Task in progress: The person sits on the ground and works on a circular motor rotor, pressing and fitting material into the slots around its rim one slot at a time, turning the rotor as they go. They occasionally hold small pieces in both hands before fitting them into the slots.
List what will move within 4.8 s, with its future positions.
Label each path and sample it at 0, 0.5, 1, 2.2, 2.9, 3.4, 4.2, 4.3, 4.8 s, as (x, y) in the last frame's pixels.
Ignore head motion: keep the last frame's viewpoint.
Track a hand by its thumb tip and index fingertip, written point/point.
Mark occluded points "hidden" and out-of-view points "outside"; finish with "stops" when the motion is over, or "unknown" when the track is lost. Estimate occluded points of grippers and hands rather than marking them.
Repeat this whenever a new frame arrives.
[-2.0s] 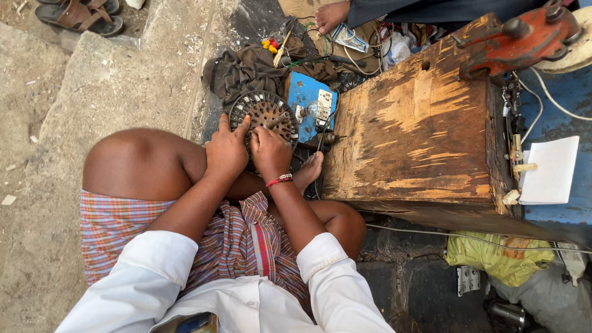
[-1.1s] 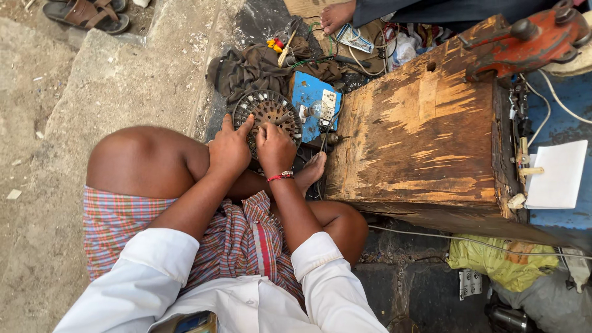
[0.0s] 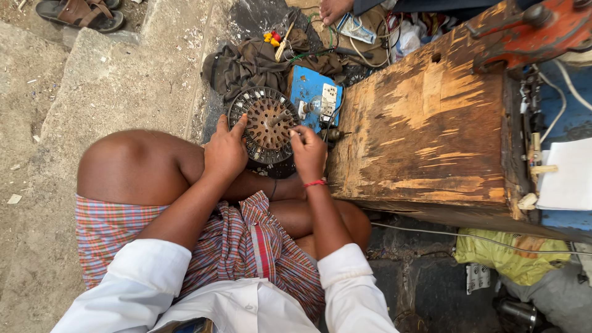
thin small metal strip: (292, 130) (322, 156) (333, 176) (266, 161) (266, 154) (279, 137) (270, 135) (267, 137) (264, 140)
left hand: (242, 140)/(244, 115) (238, 170)/(229, 148) (250, 175)/(224, 126) (265, 165)/(266, 156) (254, 151)/(255, 151) (256, 148)/(250, 116) (256, 146)/(252, 118) stops
right hand: (292, 132)/(291, 131) (326, 158)/(325, 155) (342, 172)/(343, 168) (274, 160)/(271, 157) (271, 157)/(273, 153) (283, 137)/(284, 135) (270, 137)/(273, 135) stops

